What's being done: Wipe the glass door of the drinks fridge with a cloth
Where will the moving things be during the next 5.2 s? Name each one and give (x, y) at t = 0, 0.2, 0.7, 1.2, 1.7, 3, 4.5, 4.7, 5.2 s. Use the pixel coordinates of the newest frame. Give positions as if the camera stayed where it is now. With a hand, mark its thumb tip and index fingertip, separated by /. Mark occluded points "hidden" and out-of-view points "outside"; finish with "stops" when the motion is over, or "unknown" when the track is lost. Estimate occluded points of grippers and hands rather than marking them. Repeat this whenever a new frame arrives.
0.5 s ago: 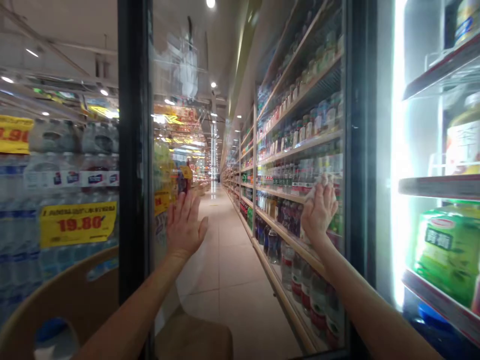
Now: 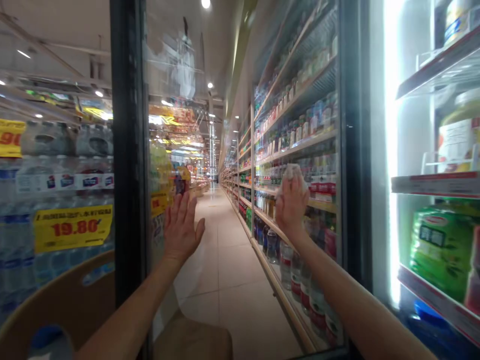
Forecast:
crumpled white cloth: (293, 180) (250, 206) (287, 175) (306, 151) (339, 149) (167, 247) (267, 168) (229, 214) (260, 167)
left hand: (203, 219)/(196, 197) (202, 218)/(196, 197) (201, 219)/(194, 198) (200, 219)/(193, 199) (200, 219)/(194, 198) (137, 222)/(136, 199) (171, 222)/(163, 198) (172, 221)/(165, 198) (182, 207)/(175, 186)
right hand: (278, 202)/(282, 181) (255, 222)/(243, 207) (284, 195)/(279, 177) (292, 166)/(294, 147) (323, 152)/(332, 142) (180, 258)/(162, 251) (259, 198)/(255, 180) (238, 227)/(221, 217) (257, 189)/(252, 169)

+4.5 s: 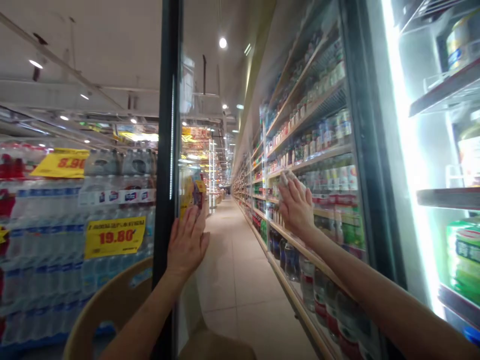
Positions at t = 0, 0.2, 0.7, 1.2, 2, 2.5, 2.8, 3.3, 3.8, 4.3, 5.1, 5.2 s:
crumpled white cloth: (288, 184) (255, 226) (281, 183) (287, 187) (326, 249) (312, 266) (336, 232) (281, 216) (270, 198) (331, 176) (250, 187) (279, 163)
left hand: (207, 232)/(204, 212) (208, 231)/(205, 212) (216, 219)/(211, 202) (227, 210)/(220, 189) (229, 208)/(220, 191) (230, 208)/(220, 191) (228, 209)/(220, 192) stops
right hand: (282, 211)/(277, 194) (264, 239)/(248, 228) (279, 203)/(274, 185) (287, 206)/(281, 187) (313, 265)/(319, 247) (309, 286)/(305, 265) (317, 252)/(324, 232) (280, 234)/(273, 214) (276, 214)/(265, 199) (322, 190)/(323, 174) (256, 201)/(244, 187) (275, 182)/(271, 165)

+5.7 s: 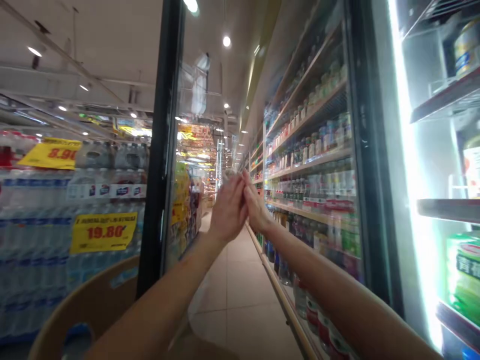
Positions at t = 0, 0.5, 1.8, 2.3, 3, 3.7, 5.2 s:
crumpled white cloth: (233, 179) (203, 169) (188, 217) (233, 235) (217, 193) (262, 194) (203, 154)
left hand: (245, 204)/(243, 184) (224, 176)/(215, 160) (212, 233)/(207, 210) (242, 272)/(251, 254) (225, 219)/(238, 204) (255, 210)/(268, 199) (223, 172)/(222, 153)
right hand: (250, 189)/(249, 166) (276, 193)/(277, 174) (279, 203)/(281, 186) (278, 207)/(277, 191) (275, 208)/(274, 193) stops

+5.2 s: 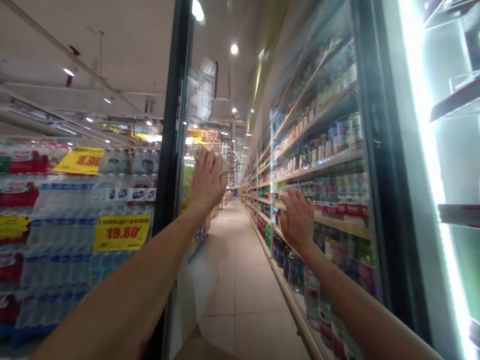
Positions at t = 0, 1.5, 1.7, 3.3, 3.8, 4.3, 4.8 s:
crumpled white cloth: (210, 160) (231, 214) (222, 196) (264, 167) (300, 143) (338, 117) (258, 137)
left hand: (229, 177)/(228, 159) (234, 231)/(246, 215) (236, 214)/(239, 191) (226, 212)/(219, 191) unknown
right hand: (283, 212)/(281, 198) (286, 212)/(281, 198) (283, 211)/(279, 194) (286, 161)/(289, 173) unknown

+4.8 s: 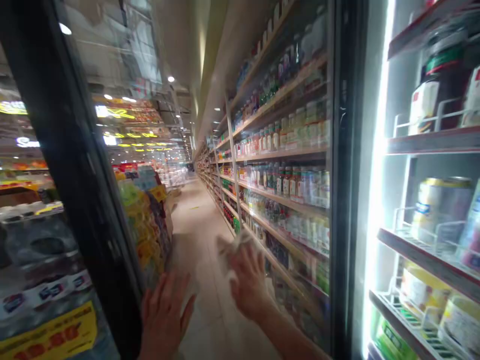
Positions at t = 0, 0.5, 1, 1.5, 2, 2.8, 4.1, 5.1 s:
crumpled white cloth: (237, 251) (227, 259) (271, 224) (303, 204) (276, 196) (263, 190) (226, 199) (153, 113)
left hand: (187, 292)/(188, 278) (186, 273)/(177, 252) (186, 272)/(178, 250) (188, 271)/(180, 248) (197, 266)/(186, 241) (194, 253)/(182, 233) (241, 199)/(245, 183) (177, 129)/(157, 92)
right hand: (245, 274)/(241, 253) (241, 272)/(234, 252) (269, 249)/(266, 229) (279, 230)/(285, 210) (275, 224)/(273, 207) (263, 216)/(259, 196) (274, 201)/(281, 179) (275, 204)/(283, 182)

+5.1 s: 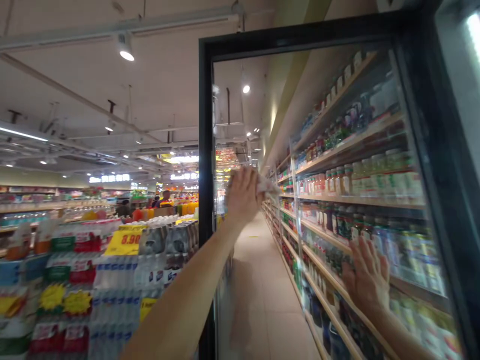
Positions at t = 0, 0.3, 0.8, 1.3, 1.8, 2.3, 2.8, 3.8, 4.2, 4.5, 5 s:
crumpled white cloth: (253, 186) (290, 204) (290, 171) (267, 166) (271, 192) (278, 189) (333, 200) (394, 223) (333, 184) (333, 181) (310, 197)
left hand: (264, 194)/(256, 175) (285, 201)/(287, 181) (301, 176)/(297, 157) (296, 183)/(291, 165) (286, 197)/(285, 176) (251, 206)/(244, 183) (254, 207)/(246, 184) stops
right hand: (345, 263)/(354, 242) (346, 261)/(354, 242) (348, 263)/(352, 243) (350, 263)/(354, 242) (330, 244)/(333, 221) (298, 204)/(293, 186) (339, 212)/(331, 199) (381, 203)/(382, 210) (331, 201)/(330, 186) (327, 196)/(320, 177) (317, 206)/(320, 184)

